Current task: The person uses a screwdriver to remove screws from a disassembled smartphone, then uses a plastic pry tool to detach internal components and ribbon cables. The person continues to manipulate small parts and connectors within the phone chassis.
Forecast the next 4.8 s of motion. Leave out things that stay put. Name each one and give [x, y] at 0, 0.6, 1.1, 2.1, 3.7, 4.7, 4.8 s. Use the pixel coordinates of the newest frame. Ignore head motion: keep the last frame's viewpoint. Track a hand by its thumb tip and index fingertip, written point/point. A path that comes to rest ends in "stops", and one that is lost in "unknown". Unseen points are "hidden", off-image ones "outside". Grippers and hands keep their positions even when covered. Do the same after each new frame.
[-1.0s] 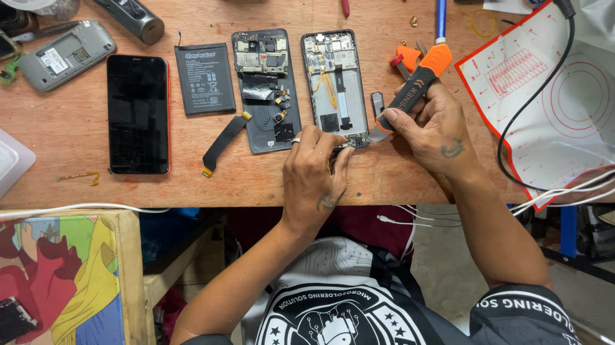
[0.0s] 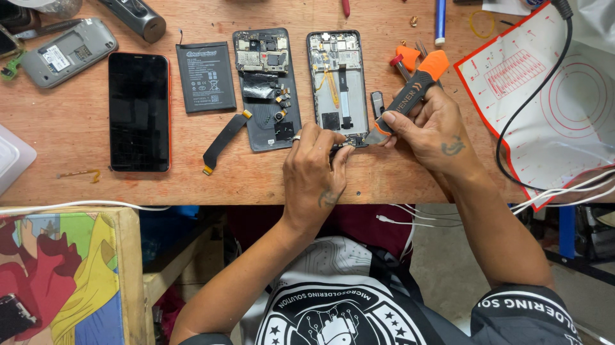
orange and black pry knife: [410, 95] [402, 96] [387, 96] stops
right hand: [387, 114]/[395, 99] [394, 116]/[394, 104] [385, 124]/[377, 108] [358, 133]/[361, 128] outside [362, 138]/[359, 127] [361, 136]/[359, 127]

